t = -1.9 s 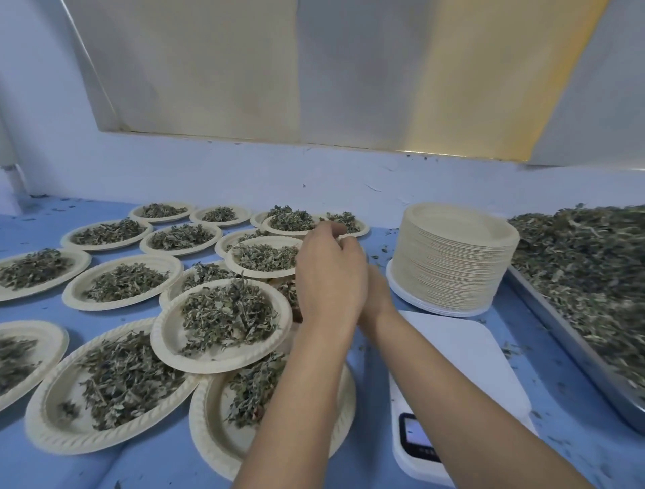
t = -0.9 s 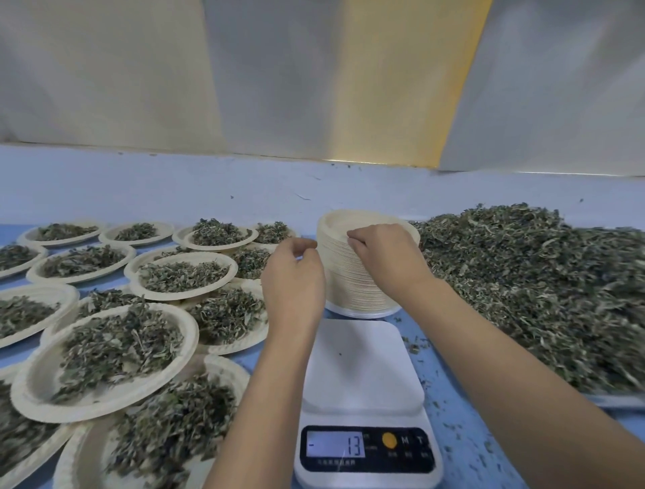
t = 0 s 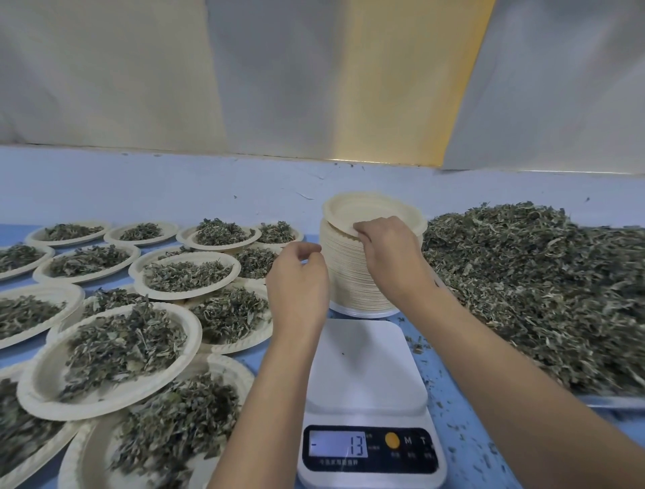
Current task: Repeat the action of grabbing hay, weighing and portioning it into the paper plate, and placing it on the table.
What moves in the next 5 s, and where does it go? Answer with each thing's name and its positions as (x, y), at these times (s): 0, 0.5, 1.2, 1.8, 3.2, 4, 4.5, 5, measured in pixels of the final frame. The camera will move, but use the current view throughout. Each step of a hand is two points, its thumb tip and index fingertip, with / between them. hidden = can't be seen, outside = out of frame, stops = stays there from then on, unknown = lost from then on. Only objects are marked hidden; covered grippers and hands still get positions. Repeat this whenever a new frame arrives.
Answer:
beige paper plate: (375, 215) (355, 229) (364, 312) (360, 350) (362, 356) stops
left hand: (310, 254)/(319, 240) (304, 241)/(302, 251) (290, 262)/(285, 289) (290, 300)/(284, 322) (453, 266)/(479, 278) (475, 270)/(504, 278) (465, 270)/(493, 277) (462, 273)/(490, 281)
right hand: (373, 234)/(357, 223) (332, 279)/(327, 267) (414, 270)/(417, 279) (407, 304)/(434, 325) (498, 328)/(501, 355) (511, 321)/(520, 316) (480, 308)/(484, 298) (473, 321)/(461, 307)

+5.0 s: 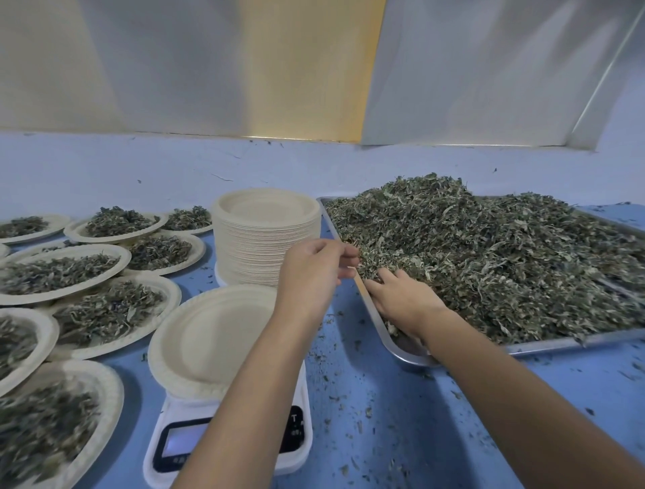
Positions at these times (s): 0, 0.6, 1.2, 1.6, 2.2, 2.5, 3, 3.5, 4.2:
handful of dried green hay: hidden (410, 285) (315, 234) (221, 294) (217, 323) (224, 323) (232, 336) stops
left hand: (339, 245)/(363, 251) (324, 250)/(345, 254) (237, 249)/(256, 248) (193, 248)/(215, 245) (185, 247)/(200, 242) (186, 249)/(199, 243) (188, 247)/(203, 243) (208, 244)/(232, 242) (236, 253)/(253, 244)
right hand: (374, 291)/(366, 279) (412, 245)/(402, 254) (335, 190)/(317, 193) (220, 246)/(219, 262) (198, 285)/(195, 288) (198, 289)/(202, 290) (229, 255)/(210, 251) (250, 234)/(237, 226) (228, 241)/(212, 240)

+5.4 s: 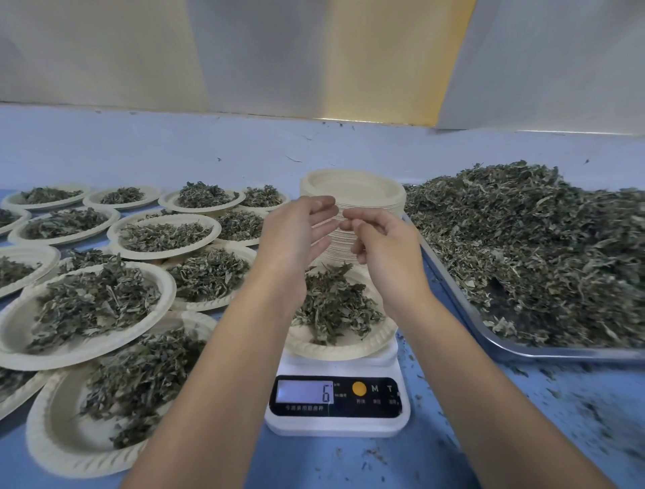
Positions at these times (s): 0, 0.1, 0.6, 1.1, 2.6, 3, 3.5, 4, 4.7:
small pinch of dried hay: hidden hidden hidden hidden (461, 261) (438, 224) (347, 236) (321, 268) (335, 240)
left hand: (316, 206)/(336, 197) (321, 209)/(341, 203) (381, 216)/(403, 214) (425, 223)/(450, 222) (381, 224)/(402, 219) (363, 216)/(384, 211) (294, 213)/(312, 207) (283, 216)/(303, 208) (295, 216)/(314, 210)
right hand: (357, 223)/(344, 211) (357, 215)/(347, 211) (433, 217)/(426, 215) (447, 279)/(441, 264) (461, 248)/(453, 245) (440, 220)/(438, 211) (342, 227)/(333, 219) (319, 260)/(310, 255) (330, 228)/(319, 222)

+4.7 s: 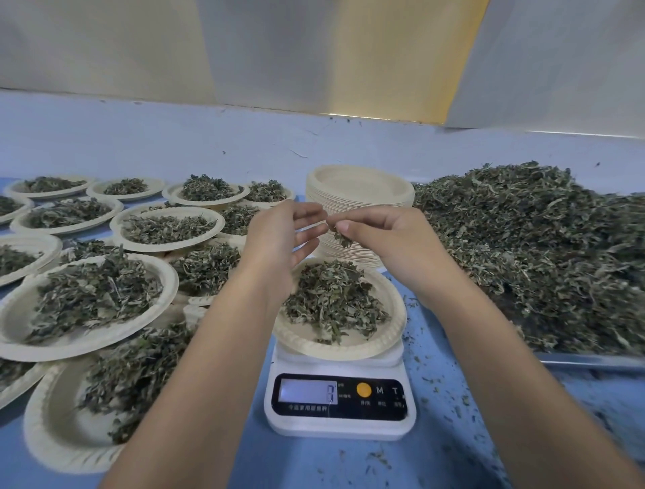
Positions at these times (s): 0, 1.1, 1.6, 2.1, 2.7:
small pinch of dried hay: (343, 237) (442, 221) hidden hidden hidden
left hand: (302, 212)/(322, 206) (400, 216)/(422, 214) (429, 225)/(459, 223) (370, 210)/(394, 203) (276, 238)/(299, 224)
right hand: (338, 224)/(327, 218) (442, 209)/(438, 205) (493, 255)/(475, 244) (420, 243)/(412, 234) (379, 253)/(366, 242)

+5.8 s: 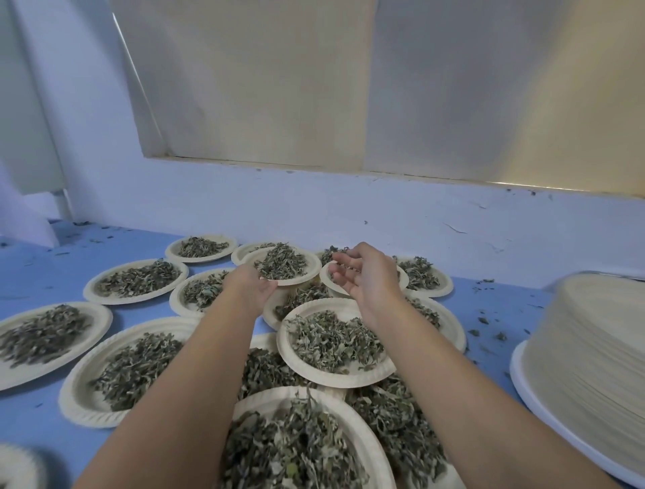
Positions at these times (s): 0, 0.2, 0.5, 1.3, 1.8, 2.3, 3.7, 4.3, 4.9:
beige paper plate: (620, 318) (620, 318) (620, 318) (620, 318) outside outside outside outside outside
right hand: (347, 257)/(343, 254) (353, 262)/(348, 261) (389, 279)/(384, 277) outside outside outside outside outside outside

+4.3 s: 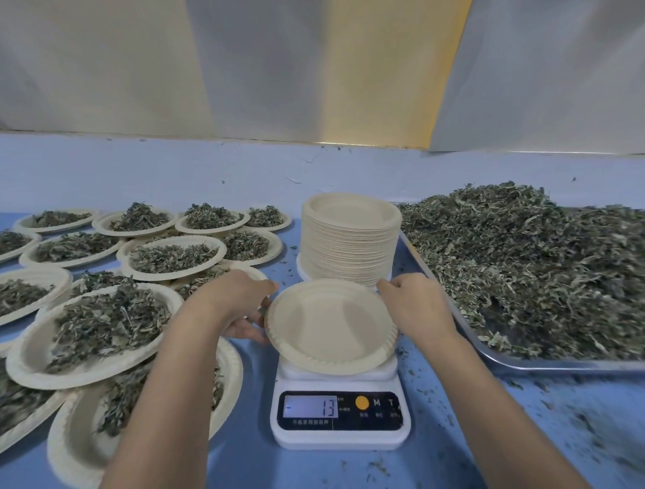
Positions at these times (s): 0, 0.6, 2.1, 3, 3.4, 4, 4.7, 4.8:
handful of dried green hay: hidden hidden hidden (479, 273) (424, 225) (334, 275) (329, 274) (329, 273)
left hand: (276, 283)/(268, 311) (389, 260)/(406, 273) (424, 246)/(440, 259) (419, 250)/(437, 264) (340, 233)/(354, 234) (311, 229)/(328, 233) (291, 246)/(308, 245) (288, 247)/(306, 247)
right hand: (384, 281)/(406, 303) (470, 281)/(463, 305) (435, 278)/(438, 272) (504, 256)/(486, 251) (434, 215)/(420, 201) (308, 262)/(307, 255) (304, 275)/(305, 241) (304, 276)/(308, 246)

